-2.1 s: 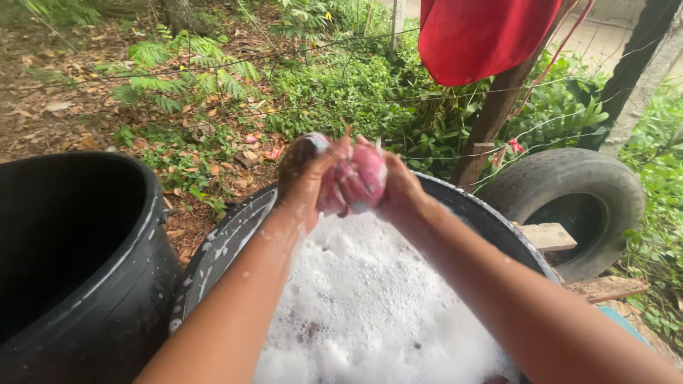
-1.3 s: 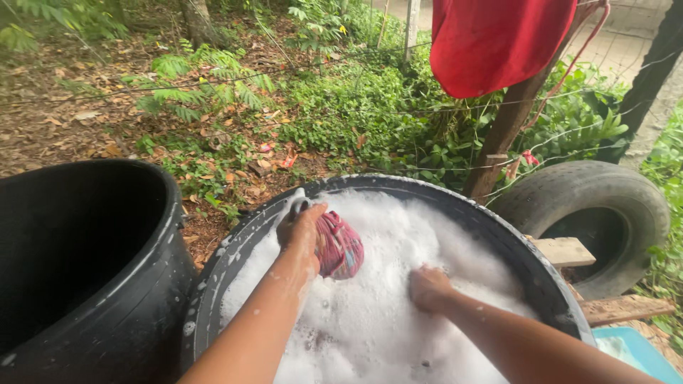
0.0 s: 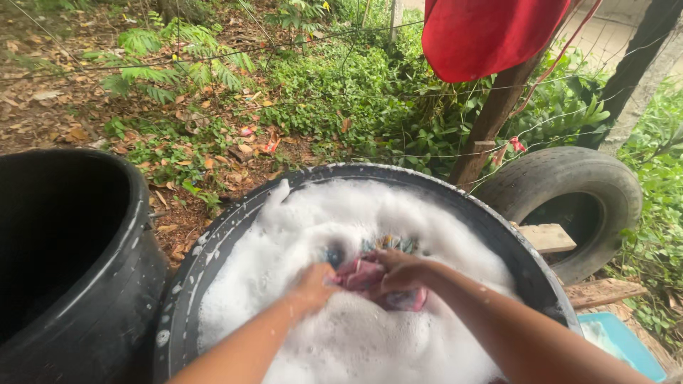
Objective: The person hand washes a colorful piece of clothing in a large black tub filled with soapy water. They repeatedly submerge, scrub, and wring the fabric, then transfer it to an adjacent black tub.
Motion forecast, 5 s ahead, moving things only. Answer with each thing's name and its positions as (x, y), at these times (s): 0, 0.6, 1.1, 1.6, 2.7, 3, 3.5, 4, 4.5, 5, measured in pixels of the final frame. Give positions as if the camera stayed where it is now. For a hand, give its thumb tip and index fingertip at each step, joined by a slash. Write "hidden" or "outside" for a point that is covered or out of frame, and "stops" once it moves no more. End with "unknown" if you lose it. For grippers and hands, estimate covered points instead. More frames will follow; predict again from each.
pink patterned garment: (368, 279) (350, 288) (338, 178) (342, 168) (349, 182) (354, 189) (323, 178) (328, 251) (331, 252) (346, 234)
left hand: (339, 284)/(331, 268) (347, 274)/(338, 253) (312, 113)/(325, 127) (322, 214)/(328, 197) (318, 132)/(323, 141) (315, 153)/(332, 161) (374, 164)/(372, 180) (375, 235)/(360, 237) (299, 214)/(314, 227) (336, 279)/(329, 274)
right hand: (371, 297)/(361, 256) (359, 281)/(364, 276) (332, 231)/(344, 188) (363, 149)/(345, 137) (369, 150)/(353, 156) (385, 152)/(370, 156) (300, 210)/(291, 212) (295, 298)/(288, 290) (336, 228)/(323, 244) (351, 276)/(346, 284)

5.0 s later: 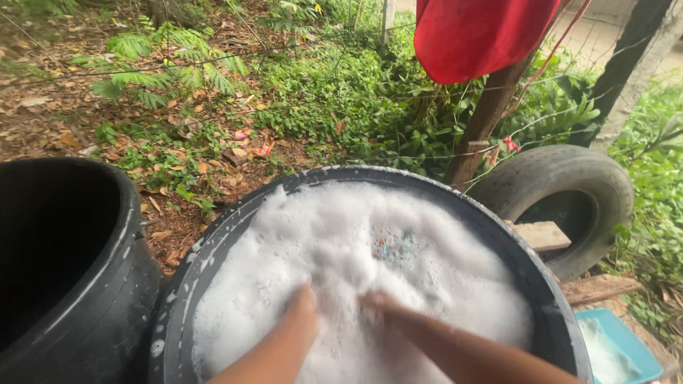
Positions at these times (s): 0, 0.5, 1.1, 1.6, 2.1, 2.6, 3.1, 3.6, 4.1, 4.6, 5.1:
pink patterned garment: (346, 237) (369, 210) (349, 190) (334, 241) (340, 258) (264, 200) outside outside stops
maroon garment: hidden hidden hidden hidden hidden hidden hidden hidden (259, 343) (262, 323) outside
left hand: (335, 280)/(327, 275) (364, 193)/(369, 173) (389, 173)/(380, 182) (371, 231)/(366, 233) (369, 231)/(362, 231) (240, 139)/(262, 176) outside (262, 303)/(269, 301) (272, 301)/(271, 299) (231, 232)/(227, 227) outside/(286, 348)
right hand: (351, 277)/(345, 285) (402, 187)/(365, 186) (307, 244)/(299, 251) (307, 294)/(294, 288) (296, 304)/(283, 295) (298, 170)/(287, 168) (175, 130)/(170, 150) (315, 353)/(293, 315) (357, 281)/(350, 244) (303, 298)/(303, 273) (319, 368)/(308, 338)

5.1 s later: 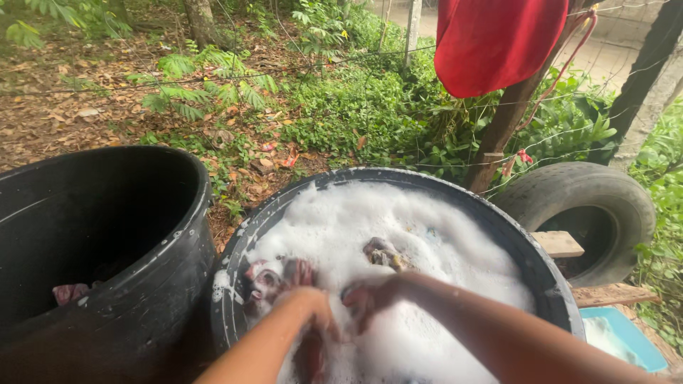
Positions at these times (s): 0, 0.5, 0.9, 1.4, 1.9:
blue-gray garment: (347, 315) (372, 255) (357, 242) (323, 259) (337, 240)
left hand: (337, 334)/(323, 308) (362, 293)/(354, 268) (339, 210)/(346, 208) (327, 220)/(327, 208) (338, 197)/(341, 189)
right hand: (352, 320)/(341, 300) (385, 208)/(370, 178) (410, 225)/(402, 212) (421, 281)/(422, 249) (376, 241)/(366, 246)

